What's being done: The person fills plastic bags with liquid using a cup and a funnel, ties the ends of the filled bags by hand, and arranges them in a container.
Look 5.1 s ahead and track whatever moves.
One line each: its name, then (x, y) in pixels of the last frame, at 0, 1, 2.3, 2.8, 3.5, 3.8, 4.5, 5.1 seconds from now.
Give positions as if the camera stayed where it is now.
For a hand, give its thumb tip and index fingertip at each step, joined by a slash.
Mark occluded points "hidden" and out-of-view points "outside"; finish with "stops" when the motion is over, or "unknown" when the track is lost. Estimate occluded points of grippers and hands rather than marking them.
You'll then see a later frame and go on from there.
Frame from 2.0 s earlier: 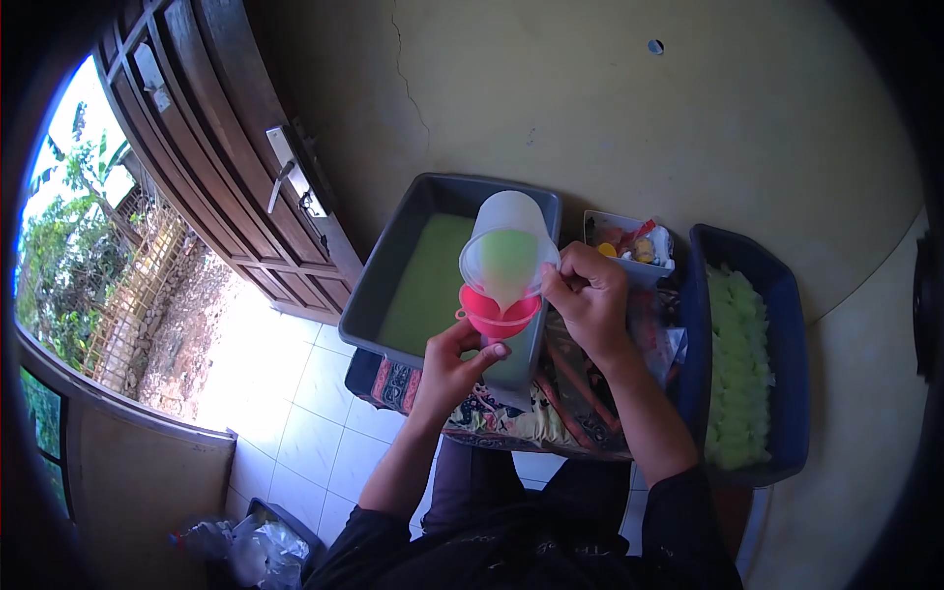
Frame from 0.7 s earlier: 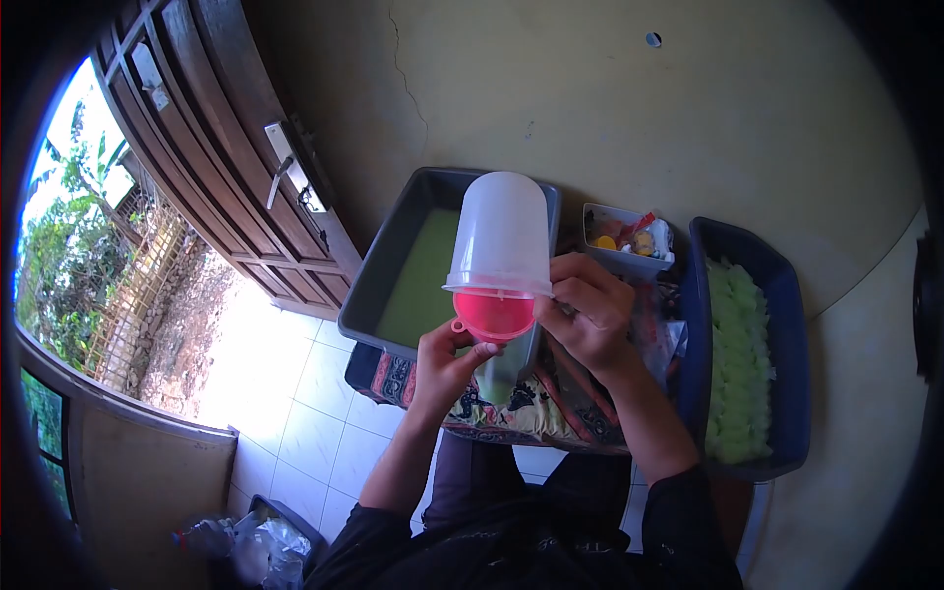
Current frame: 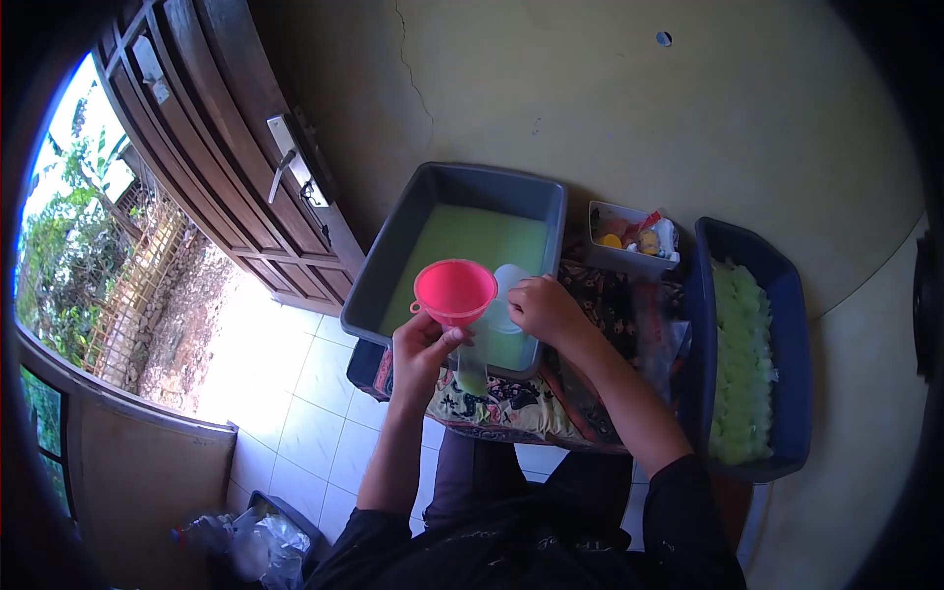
translucent plastic cup: (509, 296) (510, 301) (502, 241) (497, 244) (502, 255) (523, 250) (626, 293) (630, 317)
pink plastic funnel: (454, 294) (461, 297) hidden hidden (499, 315) (502, 314) (563, 318) (606, 311)
small plastic bag of green liquid: (470, 367) (470, 367) hidden hidden (494, 381) (497, 383) (565, 378) (606, 368)
right hand: (513, 307)/(519, 306) (519, 303)/(520, 303) (544, 266)/(561, 280) (539, 276)/(553, 285) (543, 276)/(560, 290) (556, 267)/(567, 292) (643, 305)/(642, 325) (647, 329)/(647, 344)

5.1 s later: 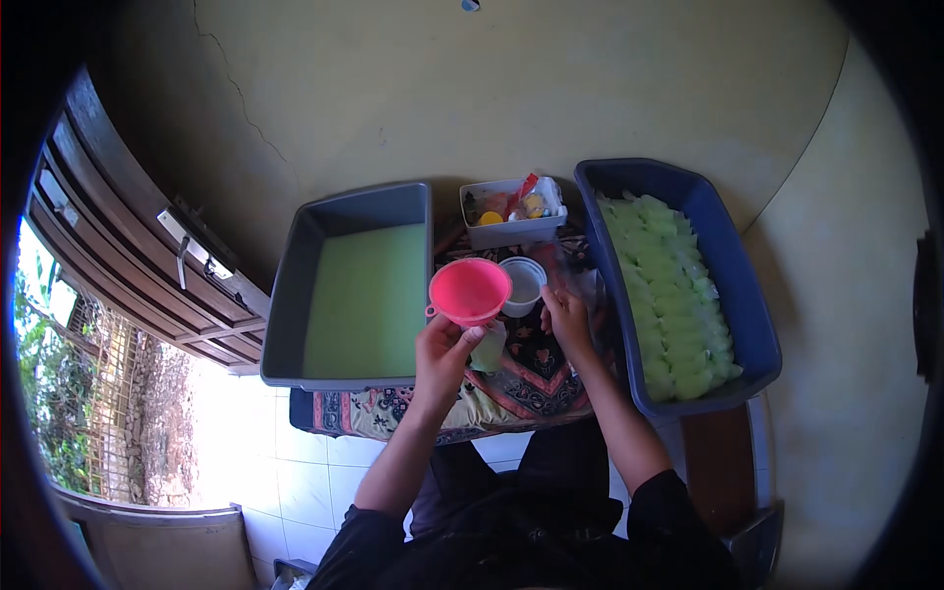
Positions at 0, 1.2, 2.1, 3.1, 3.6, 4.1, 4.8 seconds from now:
pink plastic funnel: (470, 292) (533, 269) (517, 281) stops
small plastic bag of green liquid: (488, 348) (499, 353) (506, 342) (511, 365) (518, 362) (508, 356) (504, 362)
left hand: (484, 328)/(481, 311) (498, 334)/(495, 333) (493, 327)/(482, 311) (501, 339)/(520, 332) (499, 349)/(531, 367) (512, 354)/(517, 370) (504, 337)/(523, 343)
right hand: (543, 292)/(549, 307) (537, 293)/(545, 283) (512, 328)/(513, 322) (520, 354)/(522, 347) (530, 337)/(534, 334) (525, 341)/(520, 324) (534, 350)/(540, 341)

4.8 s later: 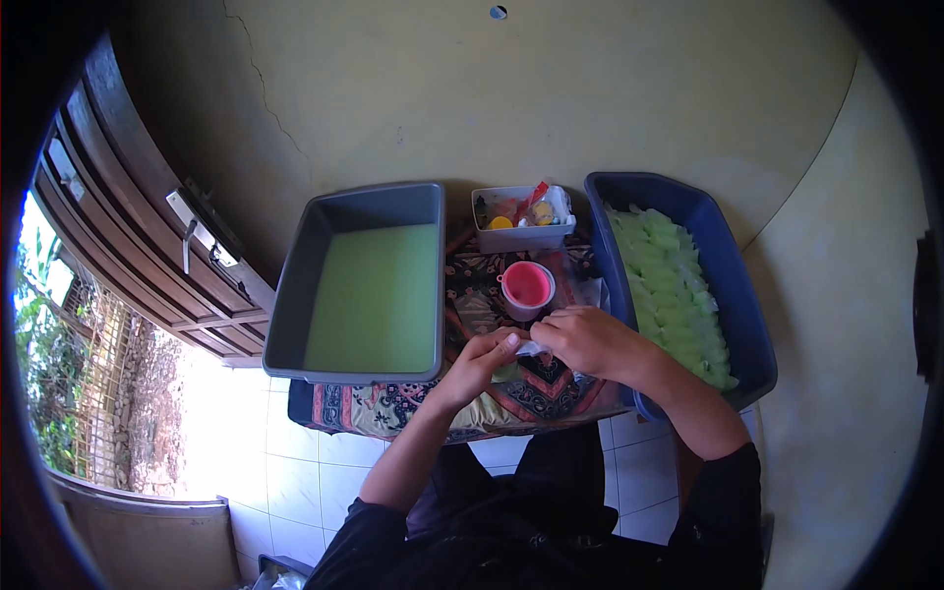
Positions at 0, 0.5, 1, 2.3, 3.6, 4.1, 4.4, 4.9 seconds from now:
small plastic bag of green liquid: (515, 361) (522, 358) (531, 341) (529, 358) (529, 357) (529, 346) (533, 342) (530, 356)
left hand: (516, 337)/(533, 344) (526, 344)/(539, 348) (536, 341)/(538, 343) (530, 356)/(525, 349) (532, 356)/(528, 345) (531, 340)/(527, 329) (534, 331)/(529, 325) (537, 331)/(532, 319)
right hand: (545, 350)/(550, 342) (550, 308)/(556, 333) (543, 317)/(535, 328) (537, 338)/(543, 352) (539, 357)/(551, 352) (543, 345)/(546, 339) (544, 335)/(548, 329) (550, 330)/(560, 323)

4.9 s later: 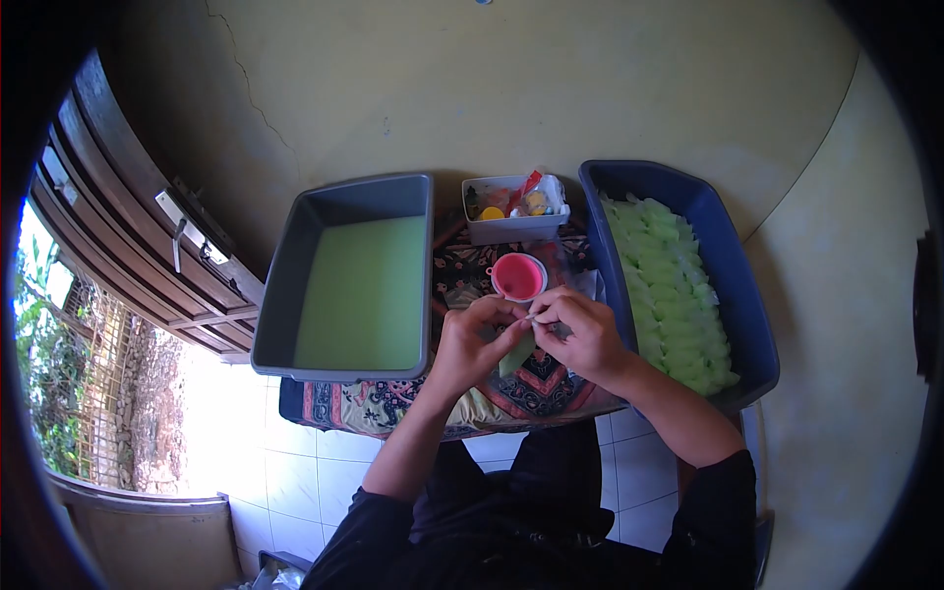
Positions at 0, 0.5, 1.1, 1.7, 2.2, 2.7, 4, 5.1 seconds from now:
small plastic bag of green liquid: (516, 354) (514, 342) (531, 351) (527, 363) (524, 362) (521, 351) (525, 399) (527, 376)
left hand: (524, 327)/(518, 314) (520, 327)/(514, 313) (532, 321)/(528, 313) (522, 327)/(517, 324) (519, 325)/(514, 327) (534, 339)/(515, 298) (529, 405)/(530, 401) (539, 380)/(538, 370)
right hand: (537, 326)/(547, 319) (530, 329)/(529, 306) (540, 319)/(540, 303) (532, 325)/(529, 310) (530, 337)/(529, 329) (534, 323)/(529, 310) (543, 399)/(556, 395) (555, 355)/(547, 366)

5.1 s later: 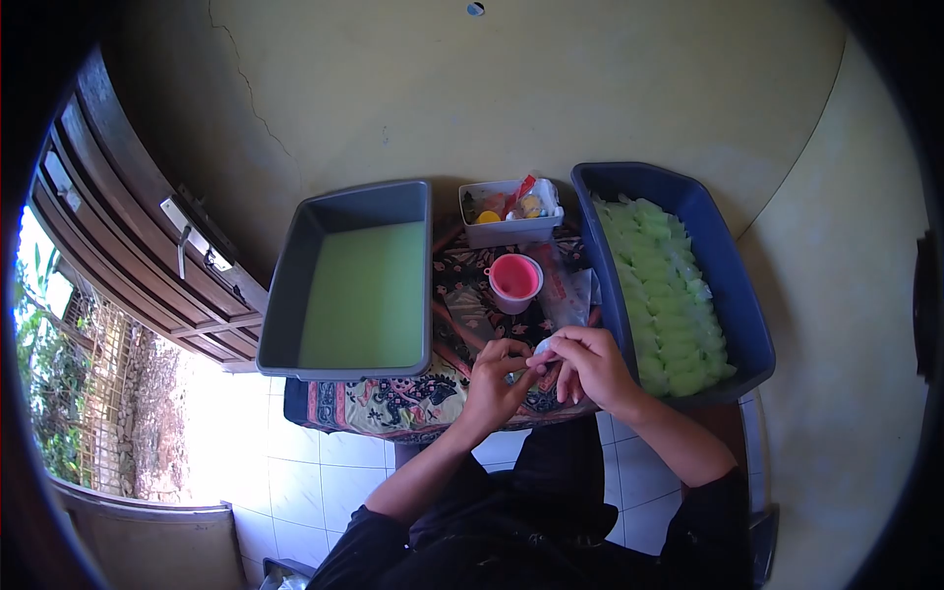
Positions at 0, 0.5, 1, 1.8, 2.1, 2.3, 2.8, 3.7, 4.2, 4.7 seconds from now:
small plastic bag of green liquid: (525, 369) (516, 379) (511, 383) (513, 380) (517, 381) (517, 384) (513, 385) (506, 369) (507, 376) (505, 396)
left hand: (537, 373)/(536, 363) (529, 377)/(528, 366) (527, 380)/(524, 366) (520, 367)/(518, 362) (523, 363)/(521, 357) (525, 359)/(523, 354) (524, 357)/(523, 357) (509, 351)/(508, 343) (508, 364)/(507, 353) (516, 372)/(515, 363)
right hand: (552, 346)/(545, 357) (532, 359)/(540, 359) (534, 360)/(540, 370) (530, 372)/(531, 365) (533, 371)/(535, 365) (533, 365)/(535, 357) (537, 365)/(532, 355) (525, 365)/(527, 355) (520, 360)/(515, 353) (526, 367)/(526, 364)

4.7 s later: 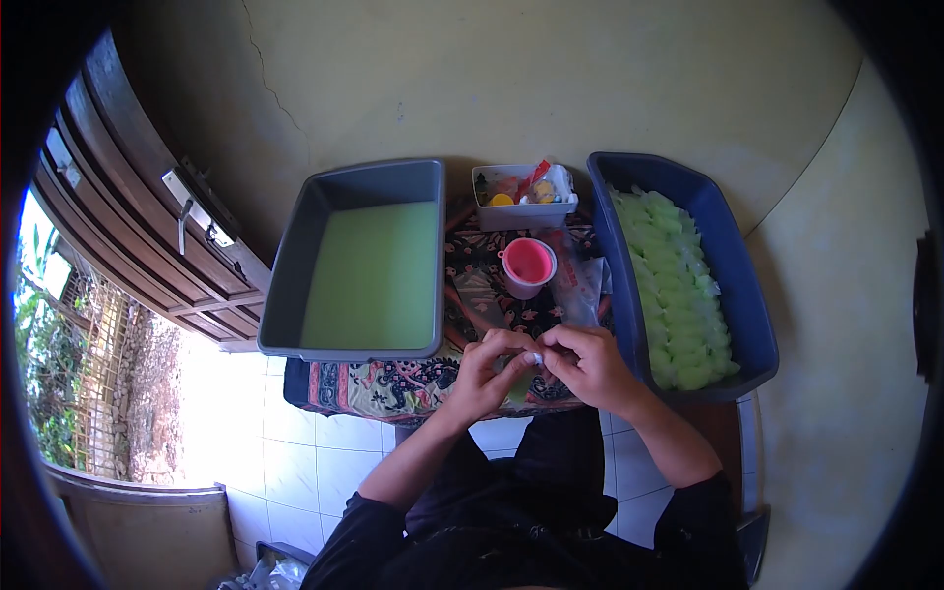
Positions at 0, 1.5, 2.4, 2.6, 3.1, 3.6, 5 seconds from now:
small plastic bag of green liquid: (521, 382) (520, 380) (524, 379) (523, 384) (525, 387) (557, 357) (648, 319)
left hand: (533, 358)/(531, 348) (536, 362)/(529, 344) (546, 360)/(542, 344) (547, 359)/(544, 341) (545, 354)/(543, 342) (550, 370)/(553, 353) (622, 323)/(620, 317)
right hand: (544, 353)/(544, 350) (534, 353)/(550, 362) (550, 327)/(563, 363) (563, 318)/(578, 356) (557, 321)/(574, 357) (592, 286)/(601, 327) (664, 330)/(664, 311)

